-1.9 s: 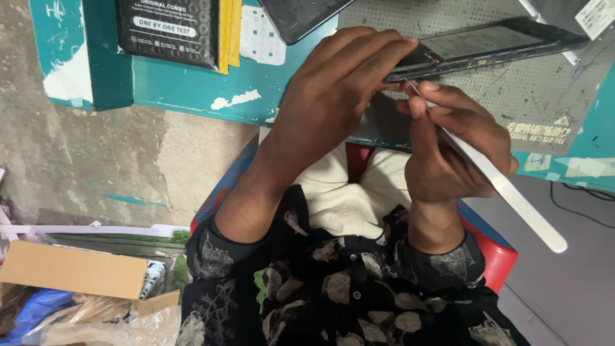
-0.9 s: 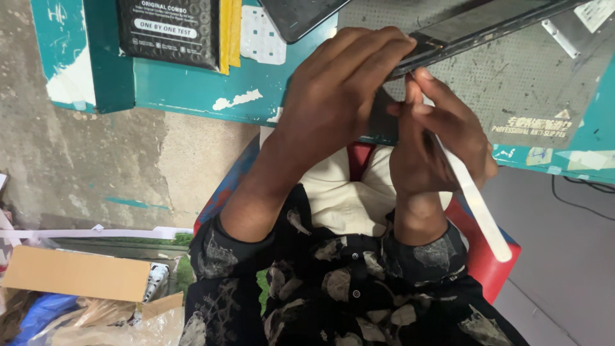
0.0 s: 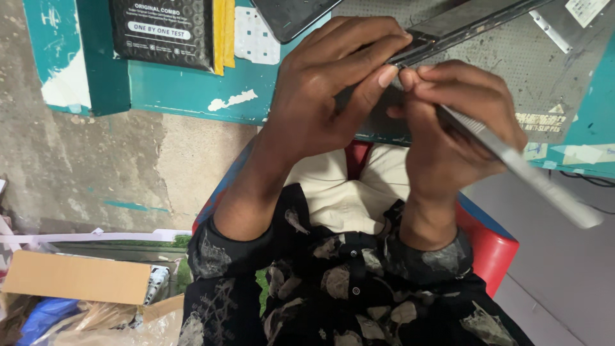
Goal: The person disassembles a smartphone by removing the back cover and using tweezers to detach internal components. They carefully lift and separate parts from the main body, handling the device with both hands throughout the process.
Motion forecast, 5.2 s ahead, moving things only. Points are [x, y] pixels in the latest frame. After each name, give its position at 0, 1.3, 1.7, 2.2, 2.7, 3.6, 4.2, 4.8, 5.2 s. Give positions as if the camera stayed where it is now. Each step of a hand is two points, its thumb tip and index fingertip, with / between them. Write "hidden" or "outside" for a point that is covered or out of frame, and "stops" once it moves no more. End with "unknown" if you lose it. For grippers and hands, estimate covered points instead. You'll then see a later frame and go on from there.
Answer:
silver metal tweezers: [500, 149] [526, 47] [525, 88] [502, 162] [492, 161] [458, 168] [545, 95] [527, 104] [526, 116]
right hand: [408, 76]/[429, 85] [420, 57]/[440, 57] [426, 64]/[449, 70] [439, 105]/[483, 115] [433, 99]/[474, 111] [418, 96]/[430, 108] [451, 72]/[460, 72] [448, 73]/[464, 76] [449, 82]/[468, 83]

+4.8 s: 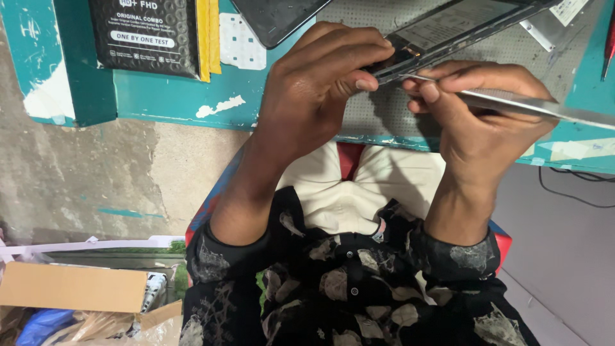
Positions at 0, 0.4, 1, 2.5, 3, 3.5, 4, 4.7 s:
silver metal tweezers: [514, 103] [514, 115] [511, 130] [512, 141] [454, 151] [448, 154] [460, 142] [520, 137]
left hand: [380, 83]/[387, 50] [379, 84]/[387, 49] [380, 80]/[385, 50] [370, 72]/[385, 45] [370, 69]/[382, 45] [381, 75]/[385, 46] [374, 68]/[382, 45] [384, 83]/[389, 48]
right hand: [436, 74]/[452, 76] [437, 82]/[456, 83] [427, 86]/[442, 86] [409, 85]/[405, 84] [395, 84]/[401, 92] [394, 85]/[402, 95] [395, 83]/[409, 93] [424, 97]/[433, 84]

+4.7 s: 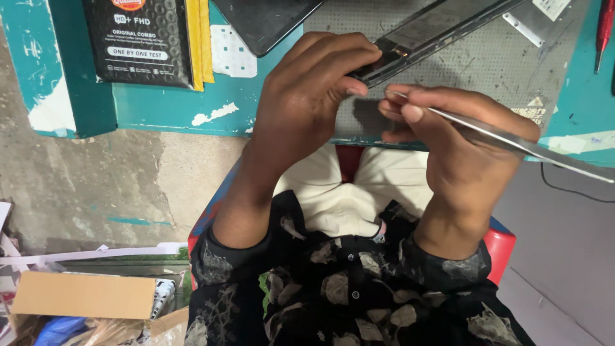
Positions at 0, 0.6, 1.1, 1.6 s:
opened black smartphone: [430, 30] [436, 29] [444, 40] [434, 57]
silver metal tweezers: [504, 137] [548, 81] [528, 79] [478, 77]
left hand: [371, 88]/[373, 54] [375, 95]/[375, 57] [374, 108]/[387, 71] [382, 128]/[374, 49]
right hand: [410, 100]/[418, 87] [488, 72]/[535, 45] [454, 83]/[470, 55] [421, 89]/[431, 74]

